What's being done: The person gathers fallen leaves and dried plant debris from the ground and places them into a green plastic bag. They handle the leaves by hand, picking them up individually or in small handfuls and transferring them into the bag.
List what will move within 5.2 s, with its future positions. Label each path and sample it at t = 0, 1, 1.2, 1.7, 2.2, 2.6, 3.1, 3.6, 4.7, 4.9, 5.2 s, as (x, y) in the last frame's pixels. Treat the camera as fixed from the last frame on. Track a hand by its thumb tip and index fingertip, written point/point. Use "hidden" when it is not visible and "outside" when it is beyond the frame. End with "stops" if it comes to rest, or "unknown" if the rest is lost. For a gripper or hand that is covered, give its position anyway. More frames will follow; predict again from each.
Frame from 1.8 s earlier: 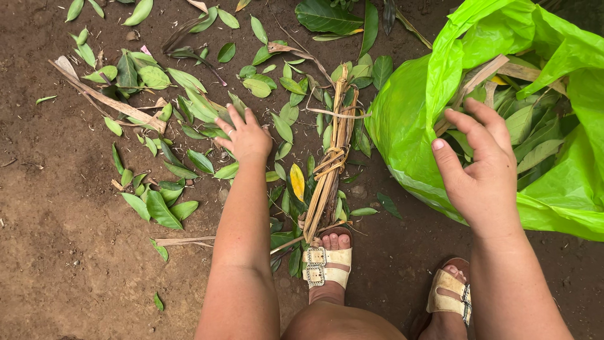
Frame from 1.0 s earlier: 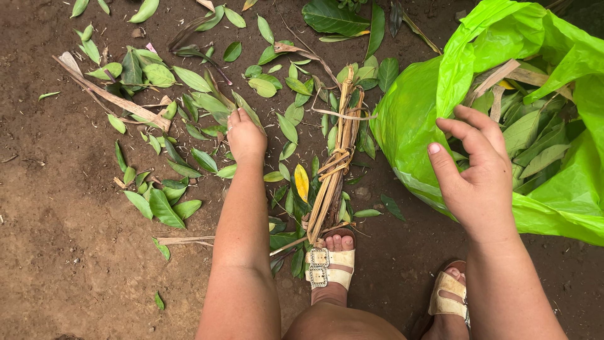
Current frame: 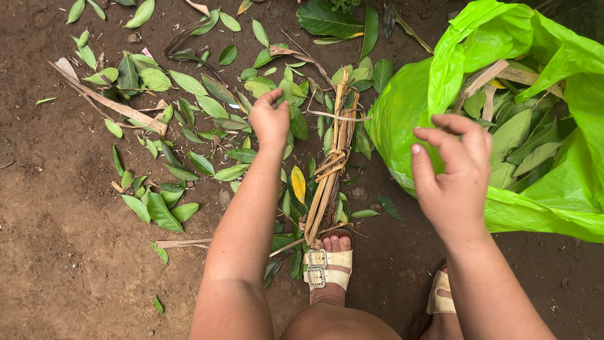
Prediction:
handful of green leaves: (293, 109) (388, 93) (397, 97) (422, 101) (447, 106) (505, 107) (514, 137) (498, 136) hidden hidden hidden
left hand: (287, 102)/(281, 90) (385, 103)/(373, 76) (391, 106)/(381, 85) (410, 106)/(401, 98) (432, 113)/(421, 94) (468, 111)/(466, 103) (485, 137)/(499, 111) (473, 141)/(489, 112) (303, 111)/(295, 94) (319, 116)/(315, 101) (337, 142)/(324, 109)
right hand: (415, 148)/(419, 134) (380, 127)/(387, 98) (394, 120)/(395, 104) (412, 123)/(422, 113) (456, 121)/(475, 115) (513, 121)/(527, 116) (509, 138)/(507, 132) (516, 147)/(522, 135) (405, 192)/(402, 185) (361, 210)/(356, 202) (358, 208)/(354, 200)

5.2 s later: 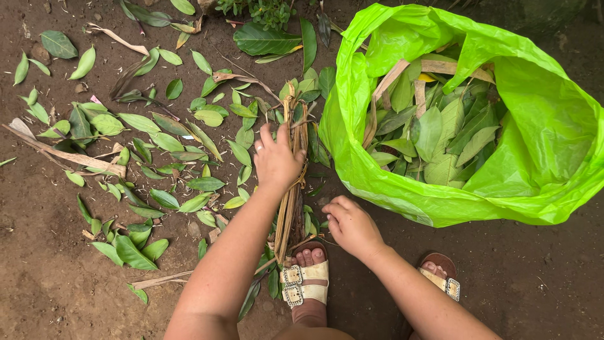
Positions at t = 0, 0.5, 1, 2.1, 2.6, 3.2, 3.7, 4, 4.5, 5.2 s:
tied bundle of dried stalks: (293, 181) (297, 169) (296, 164) (290, 140) (291, 140) (294, 135) (270, 120) (270, 115) (303, 91) (417, 116)
left hand: (302, 155)/(283, 126) (308, 188)/(295, 144) (304, 181)/(289, 153) (287, 141)/(285, 120) (287, 131)/(283, 113) (319, 150)/(273, 117) (299, 145)/(261, 107) (298, 140)/(247, 91) (314, 137)/(256, 58) (320, 148)/(347, 42)
right hand: (330, 218)/(326, 210) (331, 215)/(327, 208) (332, 214)/(329, 208) (316, 210)/(316, 194) (297, 206)/(309, 171) (298, 187)/(309, 157) (303, 196)/(309, 150) (308, 200)/(317, 147) (471, 152)/(477, 143) (574, 155)/outside

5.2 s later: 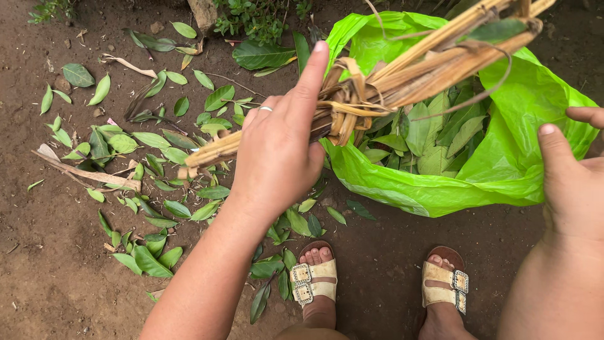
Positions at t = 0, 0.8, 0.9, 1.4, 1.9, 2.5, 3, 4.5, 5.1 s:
green plastic bag: (458, 115) (448, 121) (449, 121) (444, 118) (435, 119) (427, 120) (416, 123) (423, 132) (423, 133)
tied bundle of dried stalks: (363, 99) (389, 114) (392, 114) (375, 114) (382, 109) (400, 111) (399, 119) (393, 131) (401, 131)
left hand: (303, 144)/(311, 46) (380, 123)/(388, 105) (382, 122)/(389, 105) (405, 127)/(405, 116) (427, 123)/(426, 99) (440, 120)/(436, 98) (426, 123)/(426, 101) (396, 134)/(413, 106) (327, 71)/(313, 51)
right hand: (546, 133)/(573, 115) (596, 129)/(596, 118) outside/(599, 119) outside/(599, 108) (559, 145)/(587, 120) (555, 141)/(581, 120) (547, 149)/(565, 126) (532, 118)/(543, 98) (388, 133)/(389, 102)

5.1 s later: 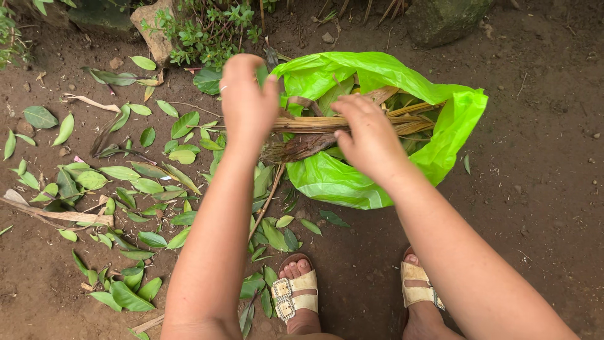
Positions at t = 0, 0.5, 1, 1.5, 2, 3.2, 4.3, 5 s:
green plastic bag: (373, 128) (373, 128) (371, 129) (368, 131) (362, 127) (360, 126) (382, 133) (386, 134)
tied bundle of dried stalks: (349, 129) (345, 131) (350, 123) (354, 123) (338, 133) (332, 143) (369, 134) (369, 134)
left hand: (273, 81)/(256, 65) (269, 113)/(277, 118) (267, 121)/(274, 111) (259, 121)/(269, 114) (263, 110)/(273, 108) (280, 112)/(266, 96) (281, 122)/(258, 71) (279, 136)/(264, 87)
right hand: (338, 133)/(334, 104) (316, 161)/(310, 118) (327, 137)/(322, 108) (331, 134)/(329, 115) (330, 149)/(319, 131) (334, 164)/(332, 137) (429, 162)/(449, 127) (445, 166)/(415, 156)

